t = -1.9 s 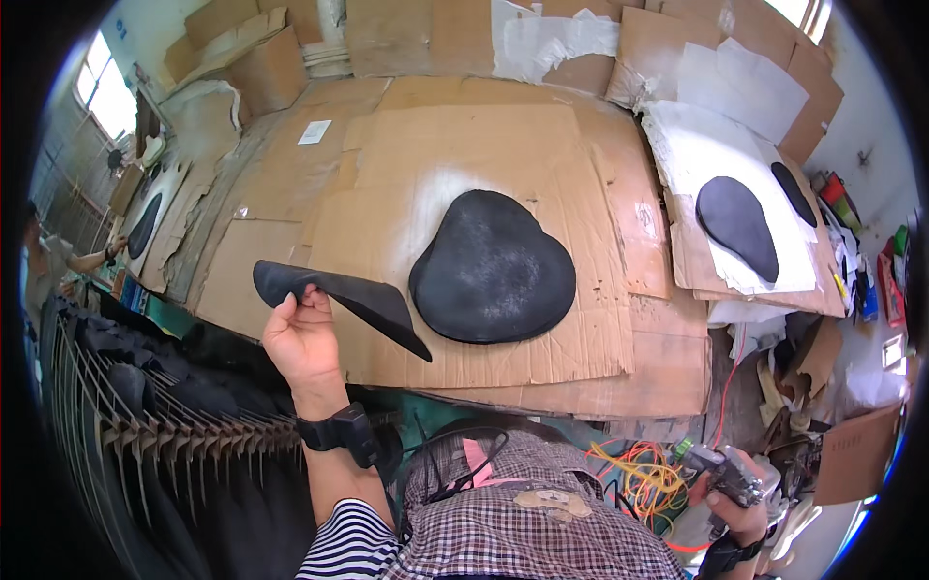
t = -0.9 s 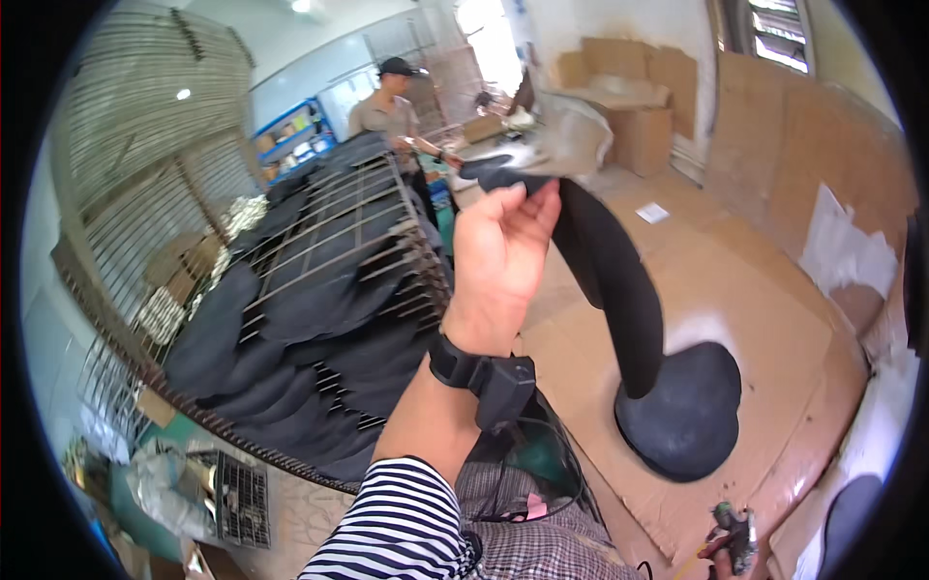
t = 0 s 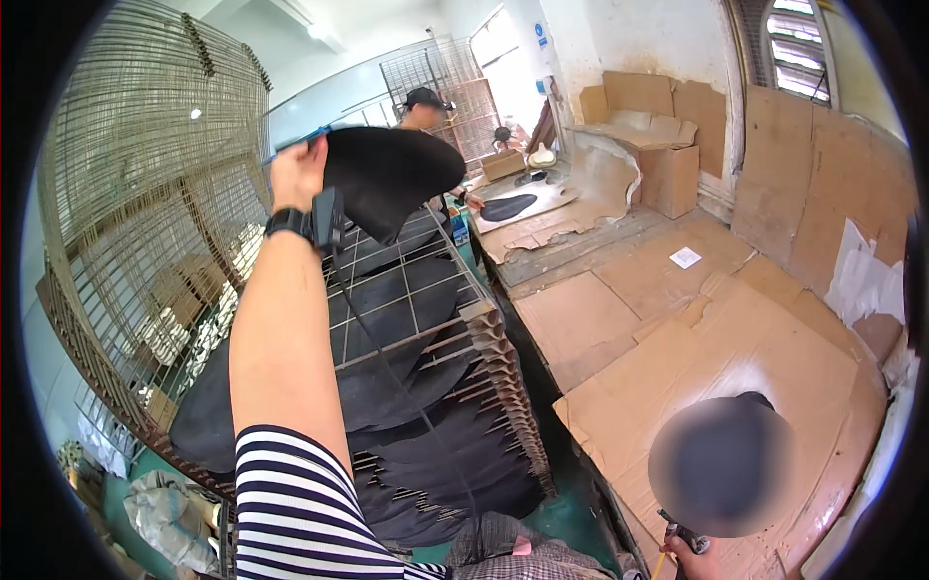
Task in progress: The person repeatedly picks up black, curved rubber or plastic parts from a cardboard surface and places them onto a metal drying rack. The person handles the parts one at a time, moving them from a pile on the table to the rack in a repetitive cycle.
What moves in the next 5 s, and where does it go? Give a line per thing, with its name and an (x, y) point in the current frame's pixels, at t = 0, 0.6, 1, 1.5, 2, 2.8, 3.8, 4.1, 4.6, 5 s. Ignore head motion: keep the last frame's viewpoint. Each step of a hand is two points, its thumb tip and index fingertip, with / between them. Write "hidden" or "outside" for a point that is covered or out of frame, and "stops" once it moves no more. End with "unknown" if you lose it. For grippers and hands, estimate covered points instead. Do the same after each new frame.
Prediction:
black saddle-shaped sheet: (389, 171) (359, 229) (359, 229) (359, 229) (359, 229) (359, 229) (359, 229) (359, 229) (359, 229) hidden
black saddle-shaped sheet: (721, 461) (721, 461) (721, 461) (737, 451) (681, 302) (369, 297) (379, 307) (379, 307) (379, 307) hidden
metal spray gun: (685, 534) (695, 551) outside outside (732, 555) (673, 525) (601, 504) (602, 507) (655, 532) outside
hinged wire rack shelf: (163, 188) (163, 188) (163, 188) (163, 188) (163, 188) (163, 188) (144, 236) (149, 234) (332, 284) (411, 242)
left hand: (302, 144)/(302, 134) (530, 208)/(523, 174) (650, 464)/(648, 459) (703, 428)/(705, 426) (617, 239)/(618, 239) (323, 350)/(331, 354) (113, 316)/(85, 320) (113, 326)/(94, 323) (226, 387)/(207, 371) (578, 427)/(581, 404)
right hand: (670, 540)/(673, 522) (685, 555)/(688, 535) outside outside (727, 570)/(728, 564) (663, 540)/(664, 515) (605, 524)/(604, 502) (595, 523)/(596, 505) (646, 548)/(651, 521) outside

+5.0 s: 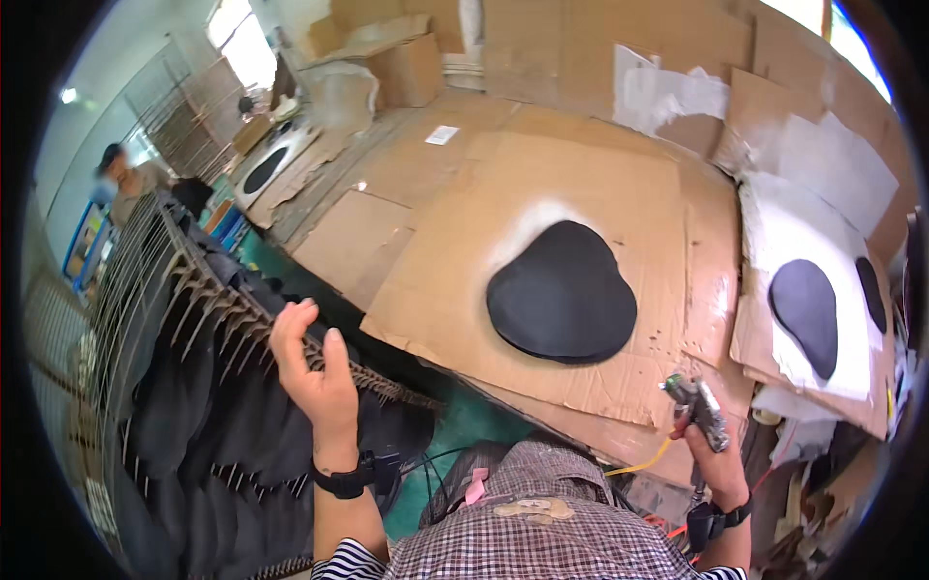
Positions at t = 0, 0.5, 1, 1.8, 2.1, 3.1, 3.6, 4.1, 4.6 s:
black saddle-shaped sheet: (562, 296) (562, 296) (562, 296) (562, 296) (562, 296) (562, 296) (566, 292) (566, 288) (503, 214)
metal spray gun: (698, 407) (712, 491) (693, 481) (705, 458) (711, 461) (715, 469) (713, 451) (708, 449) (704, 481)
left hand: (330, 335)/(314, 311) (435, 331)/(431, 315) (434, 351)/(432, 340) (452, 370)/(450, 365) (467, 360)/(464, 357) (500, 325)/(498, 322) (505, 320)/(503, 318) (524, 306)/(518, 293) (422, 180)/(424, 171)
right hand: (686, 427)/(694, 392) (692, 509)/(714, 466) (669, 496)/(697, 461) (682, 469)/(694, 450) (686, 480)/(704, 443) (694, 488)/(713, 453) (689, 473)/(704, 442) (689, 466)/(704, 434) (688, 500)/(708, 459)

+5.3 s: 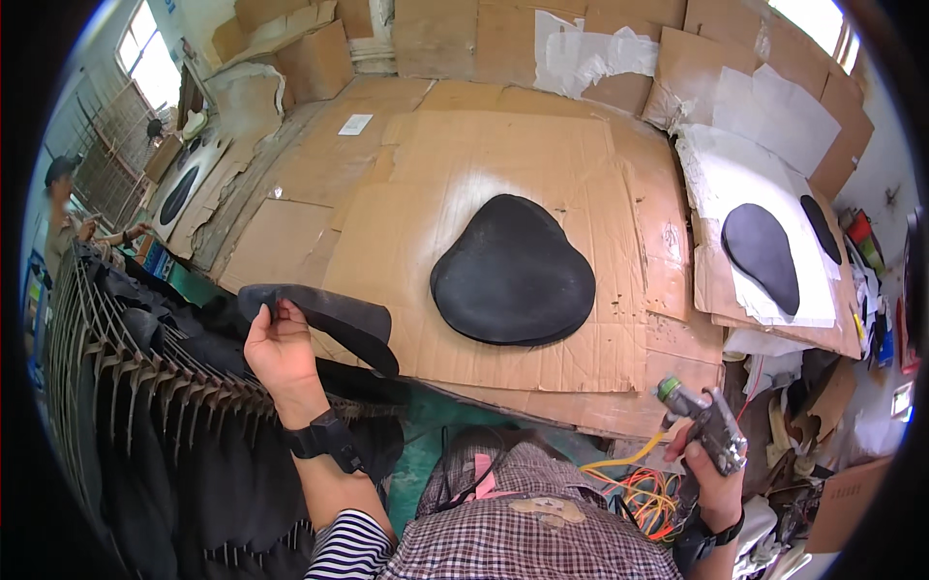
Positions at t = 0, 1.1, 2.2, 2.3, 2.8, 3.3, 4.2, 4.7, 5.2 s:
black saddle-shaped sheet: (334, 319) (354, 317) (382, 319) (379, 321) (371, 320) (307, 305) (380, 326) (68, 283) hidden
metal spray gun: (707, 422) (735, 437) (719, 462) (736, 453) (715, 512) (690, 401) (751, 381) (690, 349) (534, 379)
left hand: (261, 307)/(262, 300) (282, 309)/(282, 298) (297, 294)/(299, 284) (296, 291)/(302, 281) (295, 290)/(296, 276) (219, 254)/(210, 234) (214, 263)/(216, 237) unknown
right hand: (690, 445)/(700, 398) (719, 456)/(731, 417) (706, 486)/(715, 437) (723, 475)/(733, 432) (700, 539)/(716, 491) (678, 425)/(676, 385) (745, 404)/(738, 370) (689, 362)/(679, 345) (538, 402)/(533, 398)

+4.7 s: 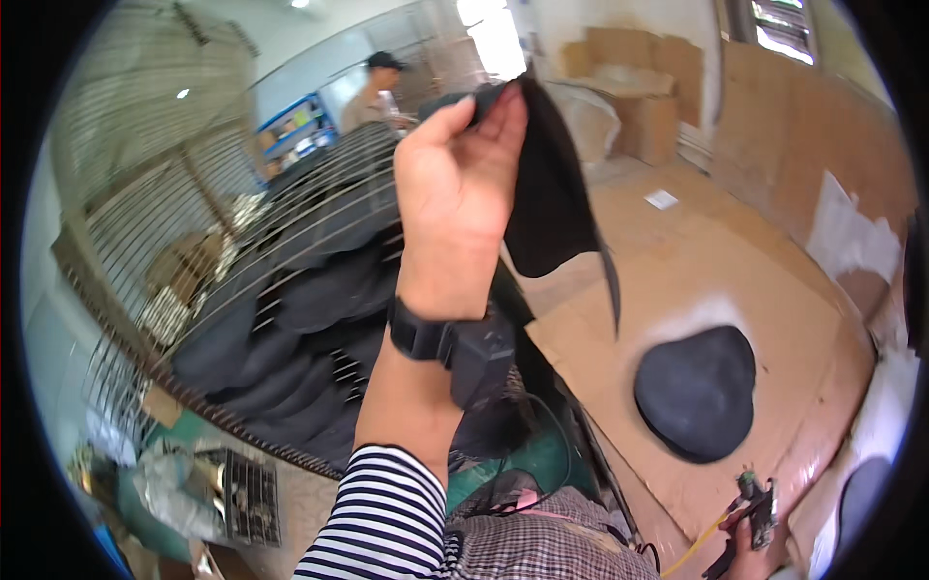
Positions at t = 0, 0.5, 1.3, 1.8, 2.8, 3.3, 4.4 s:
black saddle-shaped sheet: (549, 181) (281, 138) (246, 217) hidden hidden hidden hidden
black saddle-shaped sheet: (694, 391) (694, 391) (694, 391) (694, 391) (718, 340) (503, 155) hidden
metal spray gun: (755, 507) (655, 441) (574, 400) (649, 467) (677, 513) (661, 469) (623, 448)
left hand: (461, 99)/(469, 81) (183, 58)/(193, 46) (204, 213)/(205, 217) (542, 306)/(552, 285) (700, 266)/(706, 267) (439, 86)/(444, 85) (361, 340)/(369, 354)
right hand: (746, 516)/(751, 500) (644, 456)/(642, 456) (565, 414)/(568, 403) (630, 482)/(647, 460) (657, 518)/(679, 504) (642, 486)/(648, 484) (609, 466)/(618, 439)

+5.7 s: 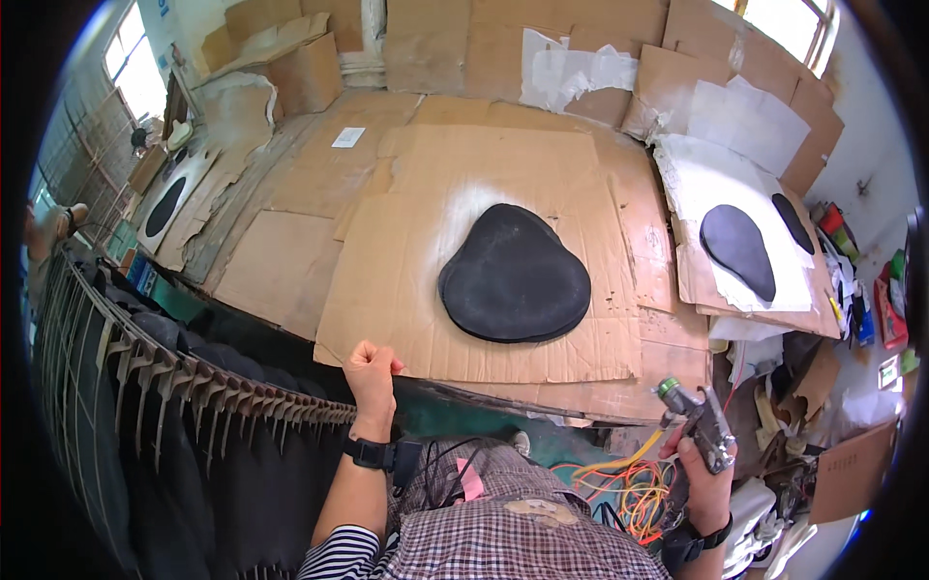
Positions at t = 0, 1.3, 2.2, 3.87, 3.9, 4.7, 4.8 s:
black saddle-shaped sheet: (514, 277) (514, 277) (519, 271) outside outside hidden hidden
metal spray gun: (700, 422) (696, 436) (725, 409) (608, 318) (601, 316) (491, 333) (484, 341)
left hand: (389, 349)/(380, 364) (400, 353)/(394, 347) (461, 328)/(451, 320) unknown
right hand: (680, 443)/(694, 403) (678, 457)/(690, 413) (715, 432)/(715, 395) (611, 340)/(596, 323) (605, 339)/(590, 322) (489, 354)/(473, 321) (486, 362)/(464, 331)

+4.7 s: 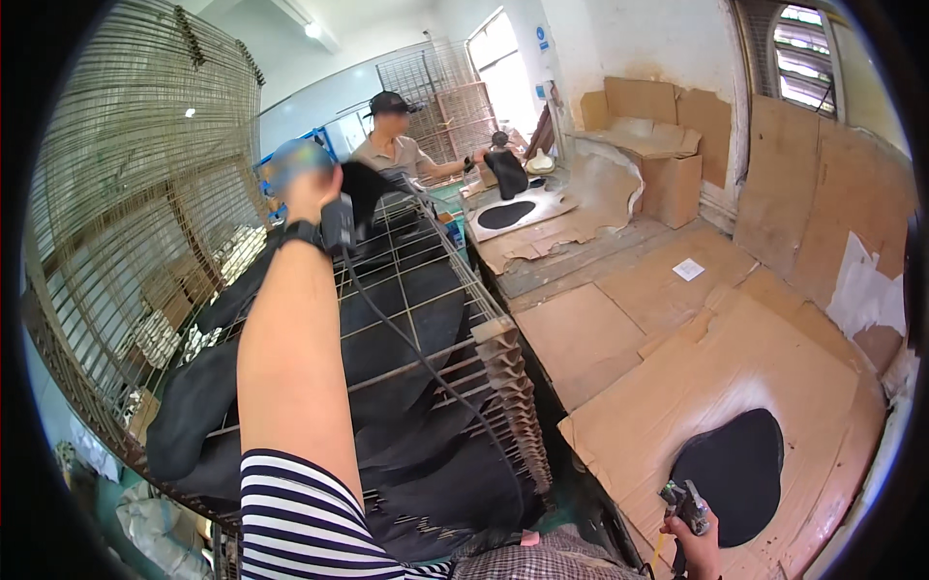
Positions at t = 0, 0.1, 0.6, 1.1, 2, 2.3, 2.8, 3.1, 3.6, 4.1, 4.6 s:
black saddle-shaped sheet: (366, 188) (341, 224) hidden hidden hidden hidden hidden hidden hidden hidden hidden
metal spray gun: (687, 506) (677, 508) (728, 555) hidden hidden hidden hidden hidden hidden hidden hidden
left hand: (324, 178)/(324, 174) (275, 226)/(275, 221) (349, 128)/(346, 92) (668, 374)/(671, 366) (640, 439)/(644, 433) (637, 449)/(640, 444) (635, 483)/(637, 480) (637, 489)/(640, 486) (656, 492)/(653, 481) (664, 486)/(662, 488) (664, 487)/(659, 478)
right hand: (672, 519)/(683, 489) (666, 523)/(673, 492) (709, 573)/(724, 548) unknown

